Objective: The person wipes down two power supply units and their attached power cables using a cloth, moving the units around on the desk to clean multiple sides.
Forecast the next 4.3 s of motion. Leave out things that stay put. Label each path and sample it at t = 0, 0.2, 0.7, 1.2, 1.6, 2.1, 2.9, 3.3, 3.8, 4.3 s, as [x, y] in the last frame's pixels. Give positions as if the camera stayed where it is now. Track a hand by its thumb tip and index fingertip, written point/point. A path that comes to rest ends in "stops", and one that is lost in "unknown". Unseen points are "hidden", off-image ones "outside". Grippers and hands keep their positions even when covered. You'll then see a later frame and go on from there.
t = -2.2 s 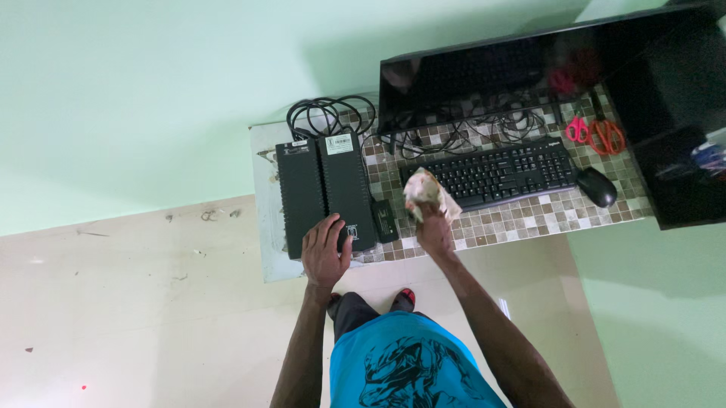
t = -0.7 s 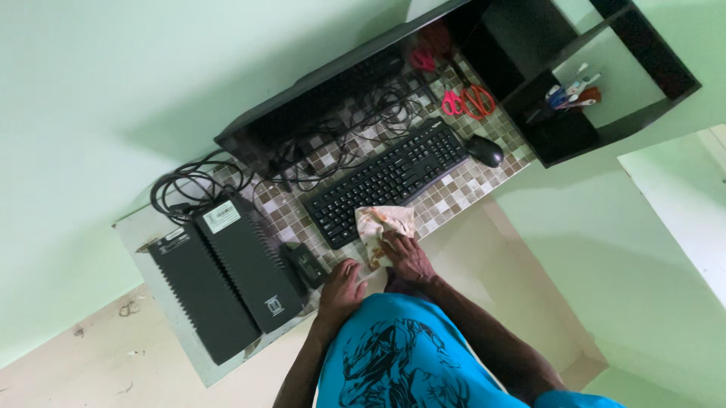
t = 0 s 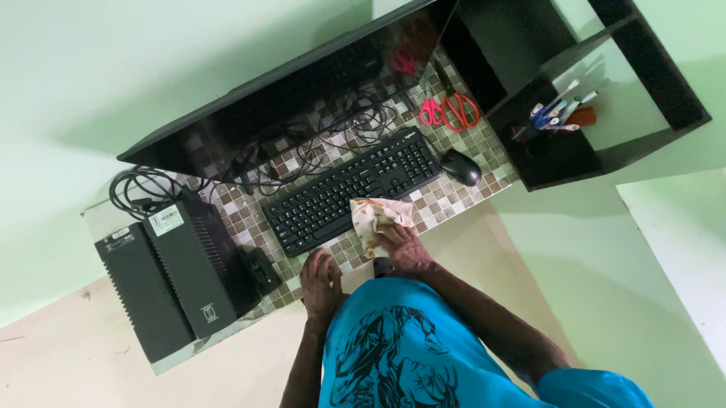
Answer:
stained cream cloth: [379, 221] [428, 187] [430, 191] [379, 238] [329, 250] [172, 249] [129, 250] [158, 327] [134, 290] [133, 301]
black power supply unit with small label: [144, 292] [144, 292] [144, 292] [144, 292] [144, 292] [144, 292] [144, 292] [144, 292] [144, 292] [108, 325]
left hand: [336, 269]/[330, 256] [334, 265]/[329, 256] [343, 260]/[333, 251] [335, 275]/[316, 263] [278, 309]/[263, 296] [179, 317]/[138, 306] [134, 320]/[121, 305] [105, 305]/[120, 282] [115, 259]/[130, 249] [73, 284]/[75, 280]
right hand: [388, 264]/[378, 239] [426, 221]/[422, 203] [435, 215]/[427, 207] [401, 264]/[382, 249] [346, 267]/[334, 248] [205, 275]/[170, 263] [148, 269]/[116, 250] [184, 355]/[153, 352] [157, 325]/[129, 301] [138, 315]/[138, 295]

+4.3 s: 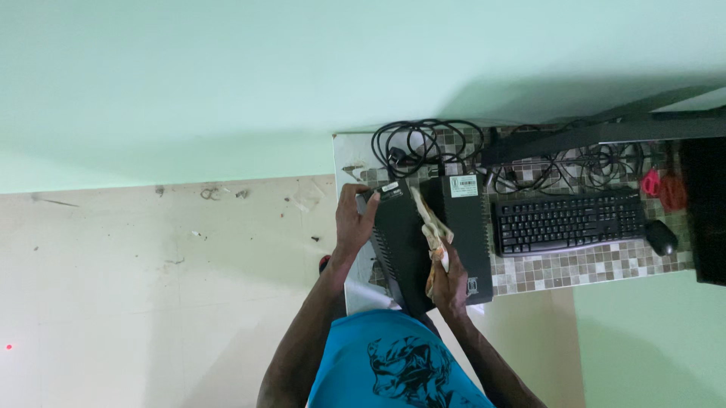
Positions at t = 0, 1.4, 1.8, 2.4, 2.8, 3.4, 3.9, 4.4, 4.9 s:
stained cream cloth: [432, 236] [421, 250] [475, 244] [452, 267] [466, 274] [487, 295] [573, 276] [499, 258] [488, 286]
black power cable with three-pin plug: [397, 145] [383, 128] [455, 245] [412, 276] [407, 265] [430, 244] [438, 250] [441, 264] [442, 270]
left hand: [377, 195]/[366, 190] [395, 144]/[388, 156] [450, 284]/[441, 275] [387, 306]/[404, 299] [381, 292]/[397, 269] [510, 324]/[510, 290] [489, 295]/[488, 280] [498, 304]/[501, 292] [459, 292]/[462, 277]
right hand: [436, 250]/[440, 232] [424, 266]/[425, 247] [497, 237]/[479, 230] [450, 258]/[440, 250] [466, 280]/[470, 246] [477, 305]/[479, 287] [575, 282]/[592, 269] [511, 277]/[494, 257] [491, 302]/[504, 270]

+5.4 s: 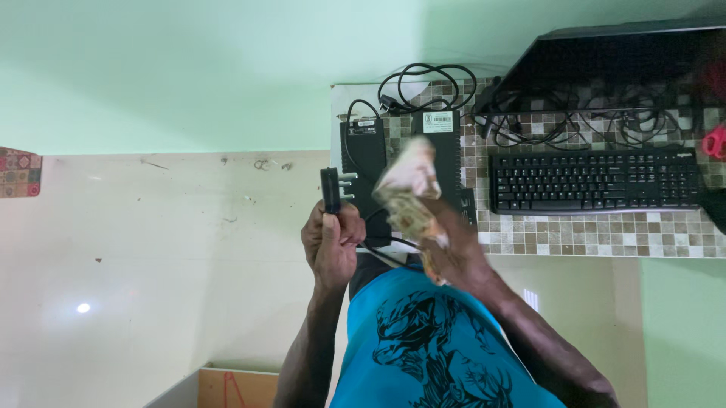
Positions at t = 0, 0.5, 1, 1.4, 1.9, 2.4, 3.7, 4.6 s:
stained cream cloth: [413, 202] [381, 240] [369, 233] [392, 279] [416, 214] [395, 205] [351, 146] [369, 112]
black power cable with three-pin plug: [374, 232] [324, 248] [332, 199] [333, 263] [287, 238] [311, 227] [239, 191] [134, 155]
left hand: [326, 216]/[347, 215] [190, 248]/[213, 241] [278, 207]/[306, 206] [119, 236]/[148, 235] [18, 263]/[44, 275] [190, 203]/[214, 202] [173, 183]/[199, 210] [82, 158]/[123, 178]
right hand: [425, 234]/[419, 198] [390, 267]/[382, 236] [369, 244]/[361, 233] [392, 292]/[381, 267] [435, 217]/[418, 206] [416, 222]/[401, 190] [361, 137]/[352, 122] [389, 130]/[384, 101]

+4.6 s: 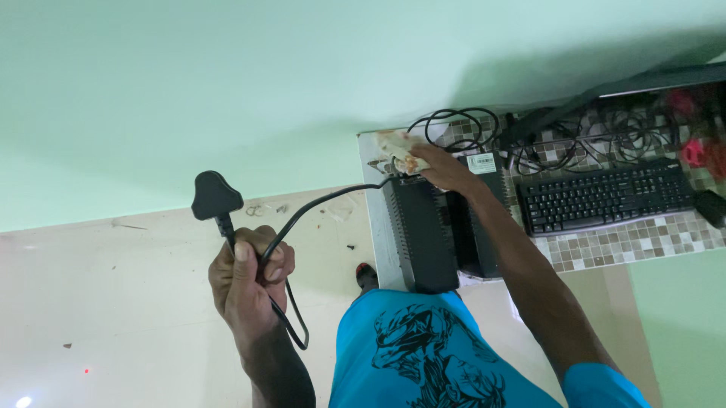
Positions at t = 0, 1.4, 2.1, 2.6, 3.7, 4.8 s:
stained cream cloth: [402, 152] [411, 166] [450, 247] [458, 272] [398, 186] [388, 227]
black power cable with three-pin plug: [284, 232] [340, 260] [401, 249] [414, 260] [299, 195] [271, 185]
left hand: [238, 243]/[272, 257] [324, 237]/[347, 248] [403, 243]/[404, 234] [417, 253]/[420, 244] [261, 158]/[279, 147] [251, 142]/[272, 139]
right hand: [424, 167]/[416, 141] [405, 203]/[410, 173] [451, 265]/[462, 240] [463, 297]/[469, 267] [381, 215]/[386, 206] [374, 243]/[377, 233]

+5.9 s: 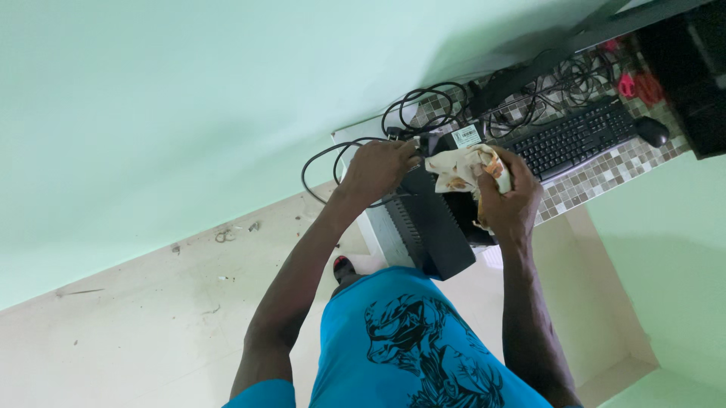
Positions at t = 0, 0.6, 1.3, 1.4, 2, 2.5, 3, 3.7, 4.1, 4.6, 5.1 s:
stained cream cloth: [467, 172] [521, 200] [527, 203] [528, 200] [527, 189] [537, 182] [541, 185] [536, 185] [532, 177] [544, 177] [557, 220]
black power cable with three-pin plug: [346, 170] [386, 165] [402, 158] [391, 155] stops
black power cable with three-pin plug: [424, 110] [424, 110] [424, 110] [424, 110] [402, 103] [406, 105] [398, 105] [428, 55] [506, 24] [625, 105] [585, 155]
left hand: [419, 161]/[408, 153] [469, 217]/[458, 207] [483, 191]/[473, 180] [477, 170]/[466, 166] [408, 117]/[415, 113] [402, 95]/[402, 89] [395, 94]/[394, 91] [424, 49]/[420, 55] [505, 20]/[494, 31] [639, 107]/[610, 112] [640, 140]/[615, 139]
right hand: [481, 171]/[491, 150] [538, 198]/[549, 189] [545, 201]/[553, 193] [546, 199]/[554, 191] [543, 188]/[548, 177] [551, 184]/[554, 171] [554, 189]/[556, 175] [546, 189]/[549, 174] [550, 180]/[546, 167] [575, 149]/[543, 141] [562, 218]/[547, 185]

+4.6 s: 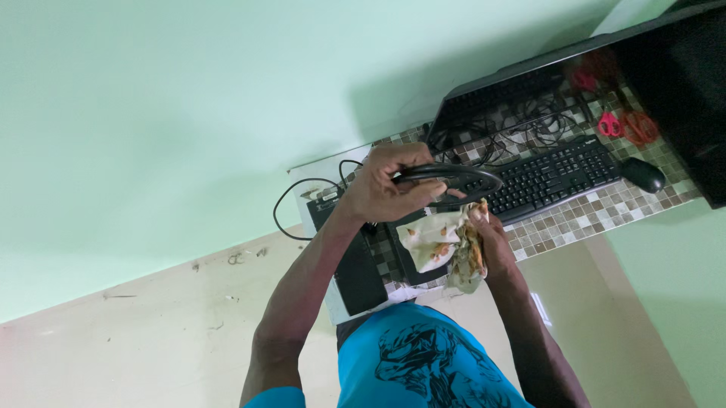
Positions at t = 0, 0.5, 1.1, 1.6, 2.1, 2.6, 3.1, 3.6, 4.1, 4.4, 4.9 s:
stained cream cloth: [448, 243] [466, 289] [605, 304] outside [524, 391] [538, 372] [548, 389] [516, 324] [508, 313] [517, 355] [484, 330]
black power cable with three-pin plug: [445, 184] [475, 224] [508, 258] [575, 270] [486, 288] [475, 320] [477, 311] [441, 330] [444, 333] [451, 345] [453, 392]
left hand: [437, 189]/[419, 191] [473, 217]/[454, 214] [464, 252]/[464, 247] [451, 303]/[450, 295] [486, 351]/[506, 338] [499, 350]/[517, 345] [513, 338]/[541, 334] [484, 331]/[493, 314] [499, 354]/[515, 346] [480, 363]/[499, 356] outside
right hand: [473, 216]/[452, 205] [468, 288]/[462, 250] [615, 298]/[625, 295] [668, 402]/[651, 378] [541, 361]/[538, 351] [564, 340]/[545, 338] [566, 376]/[541, 358] [508, 379]/[507, 347] [524, 301]/[508, 296] [516, 345]/[505, 328] [483, 334]/[477, 308]

